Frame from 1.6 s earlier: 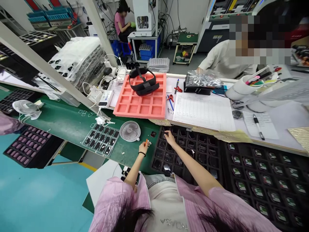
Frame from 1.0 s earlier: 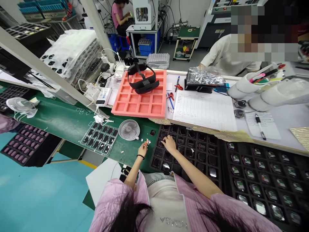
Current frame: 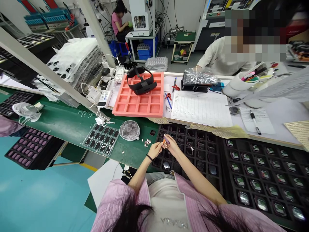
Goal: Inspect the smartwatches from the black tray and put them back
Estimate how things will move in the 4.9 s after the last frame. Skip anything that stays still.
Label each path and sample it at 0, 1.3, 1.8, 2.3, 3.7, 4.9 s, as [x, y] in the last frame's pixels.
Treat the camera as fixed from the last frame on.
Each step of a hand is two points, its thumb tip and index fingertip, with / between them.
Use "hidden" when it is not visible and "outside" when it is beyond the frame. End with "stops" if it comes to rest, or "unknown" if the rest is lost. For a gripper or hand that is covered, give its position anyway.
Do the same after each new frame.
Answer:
orange pry stick: [163, 143] [144, 144] [152, 141] [161, 138] [175, 142] [154, 141]
purple smartwatch body: [166, 140] [159, 139] [162, 139] stops
purple smartwatch body: hidden hidden hidden [173, 138] [177, 139] [163, 141]
left hand: [164, 141]/[163, 148] [148, 141]/[148, 146] unknown
right hand: [164, 135]/[164, 137] [160, 139]/[158, 137] [170, 141]/[172, 138] [169, 138]/[169, 136] [176, 132]/[176, 140] [163, 141]/[165, 140]

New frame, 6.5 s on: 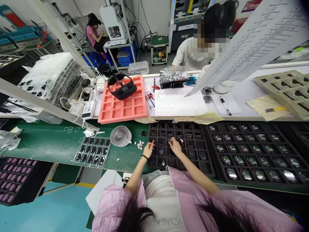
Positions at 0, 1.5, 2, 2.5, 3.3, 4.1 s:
orange pry stick: [153, 143] [158, 139] [140, 145] [142, 144] [171, 141] [171, 141]
purple smartwatch body: [170, 142] [161, 138] [171, 141] stops
purple smartwatch body: hidden hidden hidden [180, 142] [174, 138] [175, 138]
left hand: [154, 142]/[155, 146] [162, 138]/[159, 144] [143, 144]/[143, 149] [145, 142]/[146, 145] [170, 141]/[170, 148] [170, 141]/[170, 148]
right hand: [168, 141]/[170, 140] [160, 136]/[161, 137] [171, 141]/[171, 139] [176, 140]/[180, 142] [174, 132]/[172, 138] [173, 131]/[171, 137]

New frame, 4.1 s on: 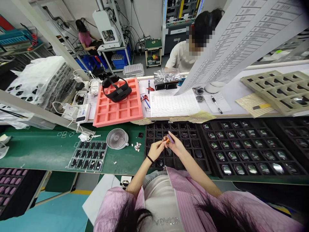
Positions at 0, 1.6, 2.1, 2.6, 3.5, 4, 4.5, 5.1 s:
orange pry stick: [167, 141] [150, 140] [143, 144] [137, 147] [134, 149] [136, 148] [137, 148] [146, 146]
purple smartwatch body: [170, 139] [172, 138] [176, 141] stops
left hand: [166, 141]/[166, 149] [154, 140]/[153, 144] unknown
right hand: [168, 132]/[167, 138] [173, 133]/[170, 138] [174, 140]/[174, 143] [174, 143]/[174, 141] [175, 141]/[175, 143] [182, 143]/[182, 142] [184, 140]/[185, 140] [185, 143]/[188, 141]

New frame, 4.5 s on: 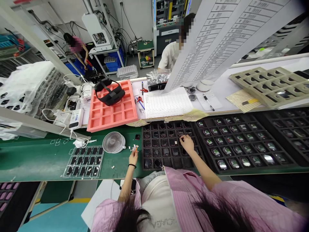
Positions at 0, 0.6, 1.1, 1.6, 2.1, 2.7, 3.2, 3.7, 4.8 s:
orange pry stick: [135, 150] [144, 148] [149, 148] [167, 142] [167, 142] [164, 141] [138, 143] [133, 148] [167, 139]
purple smartwatch body: [182, 141] [182, 141] [183, 142] [172, 138] [171, 138] [169, 140] [184, 137] [183, 141] hidden
purple smartwatch body: hidden hidden hidden [191, 143] [191, 143] [191, 143] [192, 141] [192, 141] [173, 137]
left hand: [137, 150]/[139, 153] [145, 146]/[147, 149] [149, 148]/[151, 149] [166, 143]/[167, 151] [167, 143]/[167, 152] [164, 141]/[163, 150] [141, 144]/[141, 148] [134, 147]/[133, 149] [166, 140]/[168, 146]
right hand: [181, 139]/[181, 139] [182, 141]/[184, 140] [181, 144]/[182, 142] [172, 134]/[169, 133] [168, 133]/[169, 136] [165, 135]/[165, 138] [181, 133]/[182, 135] [190, 138]/[191, 138] [171, 132]/[170, 133]

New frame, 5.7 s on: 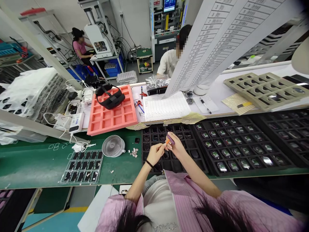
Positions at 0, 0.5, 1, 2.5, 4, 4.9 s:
orange pry stick: [167, 142] [166, 142] hidden [146, 137] stops
right hand: [168, 133]/[169, 137] [164, 134]/[167, 140] [172, 136]/[173, 137] [188, 159]/[187, 156] [193, 166]/[191, 163] [157, 158]/[156, 153]

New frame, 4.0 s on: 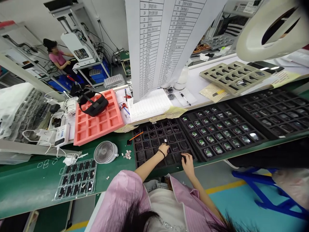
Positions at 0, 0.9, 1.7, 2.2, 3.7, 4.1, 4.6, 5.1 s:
stack of purple smartwatch bodies: hidden hidden [147, 153] [141, 147] [144, 150] [145, 150] [142, 152] [141, 156]
left hand: [166, 152]/[168, 149] [151, 160]/[151, 150] [127, 158]/[129, 157] [136, 147]/[136, 147] [130, 156]/[130, 156] [129, 157]/[130, 157] [137, 157]/[140, 156] [137, 161]/[140, 162]
right hand: [183, 158]/[181, 155] [148, 157]/[147, 152] [145, 149]/[143, 149] [141, 142]/[139, 141] [144, 145]/[142, 142] [145, 145]/[142, 142] [141, 146]/[136, 149] [140, 150]/[138, 155]

